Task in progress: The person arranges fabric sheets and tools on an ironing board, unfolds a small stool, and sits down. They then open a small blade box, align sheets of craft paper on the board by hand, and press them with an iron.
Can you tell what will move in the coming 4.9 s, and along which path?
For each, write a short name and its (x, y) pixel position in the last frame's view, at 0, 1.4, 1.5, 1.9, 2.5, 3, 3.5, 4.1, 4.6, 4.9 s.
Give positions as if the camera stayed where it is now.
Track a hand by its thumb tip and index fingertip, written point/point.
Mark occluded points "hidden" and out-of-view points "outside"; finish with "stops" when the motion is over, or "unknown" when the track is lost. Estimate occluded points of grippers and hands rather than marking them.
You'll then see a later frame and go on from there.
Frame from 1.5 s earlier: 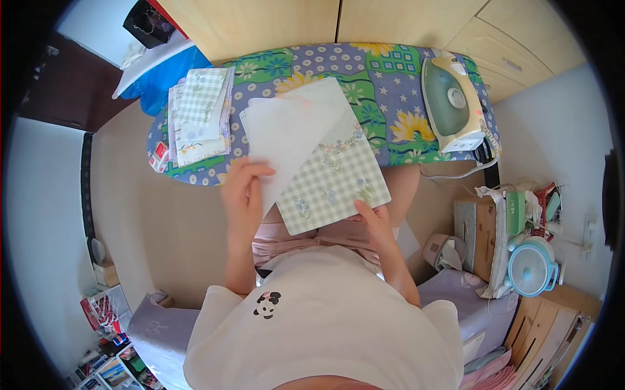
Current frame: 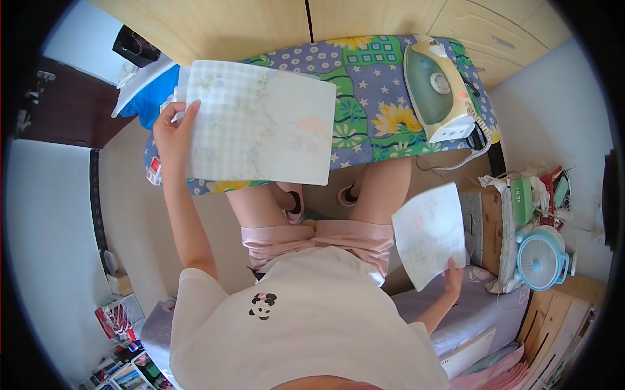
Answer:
translucent white sheet: (249, 122) (193, 163) (188, 162) (141, 151) (288, 104) (300, 122) stops
pale gingham floral sheet with pink motif: (262, 122) (296, 137) (301, 128) (302, 120) stops
left hand: (193, 103)/(191, 106) (179, 198)/(173, 189) (170, 199)/(162, 188) (144, 194)/(136, 181) (286, 186)/(291, 178) (285, 188)/(289, 176) (280, 195)/(279, 193) (274, 175)/(288, 182) stops
right hand: (449, 259)/(450, 253) (357, 105)/(362, 88) (358, 94)/(363, 77) (343, 70)/(343, 52) (314, 117)/(310, 105) (336, 117)/(337, 108) (336, 118)/(339, 109) (339, 123)/(341, 114) stops

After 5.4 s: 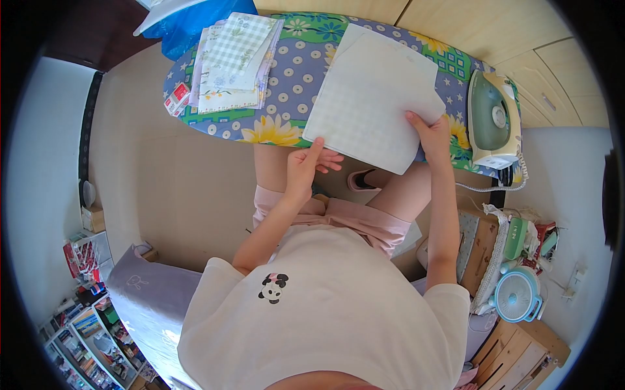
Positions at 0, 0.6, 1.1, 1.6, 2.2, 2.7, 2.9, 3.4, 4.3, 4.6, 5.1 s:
translucent white sheet: (374, 99) (374, 99) (373, 100) (374, 100) (377, 102) (369, 94) (368, 93) (364, 97) (360, 92) (366, 102) (372, 105)

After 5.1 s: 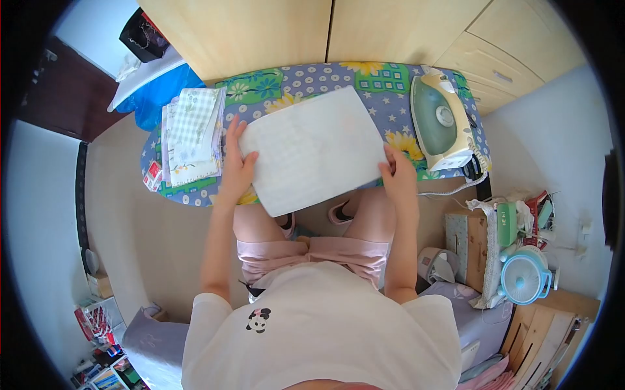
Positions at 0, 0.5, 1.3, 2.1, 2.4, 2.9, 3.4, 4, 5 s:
left hand: (252, 153)/(235, 117) (270, 150)/(269, 133) (270, 152)/(266, 133) (272, 153)/(262, 132) (270, 153)/(260, 130) (269, 150)/(257, 128) (288, 140)/(282, 116) (293, 147)/(284, 118) unknown
right hand: (380, 166)/(388, 147) (359, 122)/(363, 108) (356, 120)/(359, 108) (357, 111)/(362, 109) (356, 110)/(362, 109) (356, 109)/(361, 107) (356, 111)/(362, 109) (356, 113)/(362, 110) (361, 116)/(369, 100)

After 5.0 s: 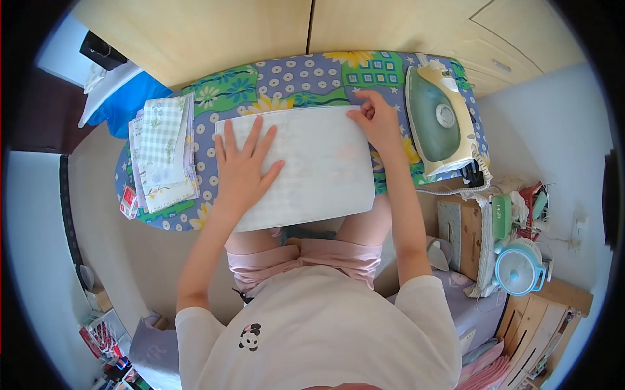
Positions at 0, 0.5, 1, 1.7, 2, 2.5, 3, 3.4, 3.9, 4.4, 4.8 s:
translucent white sheet: (297, 166) (297, 166) (296, 166) (293, 151) stops
pale gingham floral sheet with pink motif: (297, 166) (297, 165) (297, 166) (294, 152) hidden hidden hidden hidden hidden hidden hidden
right hand: (350, 116)/(358, 97) (354, 113)/(361, 98) (353, 113)/(361, 101) (344, 105)/(347, 91) (297, 143)/(302, 114) (322, 133)/(324, 104) (344, 165)/(343, 137) (354, 195)/(352, 169) (375, 193)/(369, 178) (381, 192)/(374, 179) (384, 191)/(376, 181)

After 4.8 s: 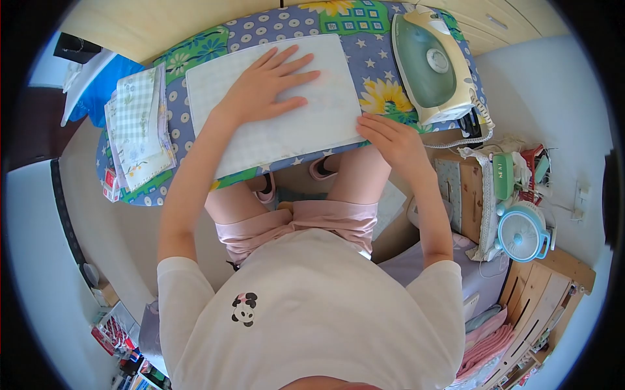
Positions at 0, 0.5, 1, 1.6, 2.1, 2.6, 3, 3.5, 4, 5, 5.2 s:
green and cream steam iron: (433, 66) (433, 66) (433, 66) (433, 66) (433, 66) (433, 66) (433, 66) (433, 66) (433, 66) (427, 63) (404, 49)
left hand: (301, 99)/(317, 73) (303, 101)/(318, 74) (303, 105)/(318, 74) (305, 115)/(313, 69) (268, 142)/(264, 89) (248, 155)/(249, 114) (267, 103)/(262, 91) (261, 116)/(250, 75) (213, 155)/(229, 93) (310, 113)/(317, 74) (311, 114)/(316, 73)
right hand: (374, 141)/(365, 130) (377, 142)/(367, 130) (375, 145)/(366, 131) (317, 107)/(310, 83) (289, 135)/(289, 85) (300, 147)/(298, 95) (274, 87)/(263, 61) (275, 89)/(270, 56) (280, 88)/(282, 53) (429, 45)/(437, 18) (399, 25)/outside

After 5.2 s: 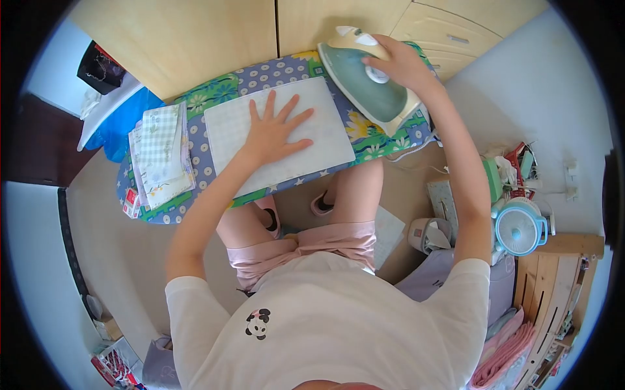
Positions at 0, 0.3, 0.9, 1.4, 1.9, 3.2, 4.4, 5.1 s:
green and cream steam iron: (371, 80) (337, 94) (335, 96) (334, 96) (336, 97) (360, 95) (385, 85) (336, 81)
translucent white sheet: (279, 135) (279, 135) (279, 135) (279, 135) (279, 135) (277, 136) (276, 113) (272, 116)
left hand: (307, 143)/(309, 110) (307, 143)/(296, 103) (293, 138)/(280, 103) (272, 147)/(252, 114) (266, 147)/(240, 116) (259, 100)/(252, 87) (273, 89)/(273, 72) (265, 116)/(252, 93)
right hand: (366, 62)/(371, 39) (325, 78)/(329, 52) (318, 71)/(338, 66) (319, 70)/(341, 69) (321, 71)/(339, 66) (352, 71)/(369, 71) (382, 57)/(396, 73) (321, 53)/(343, 69)

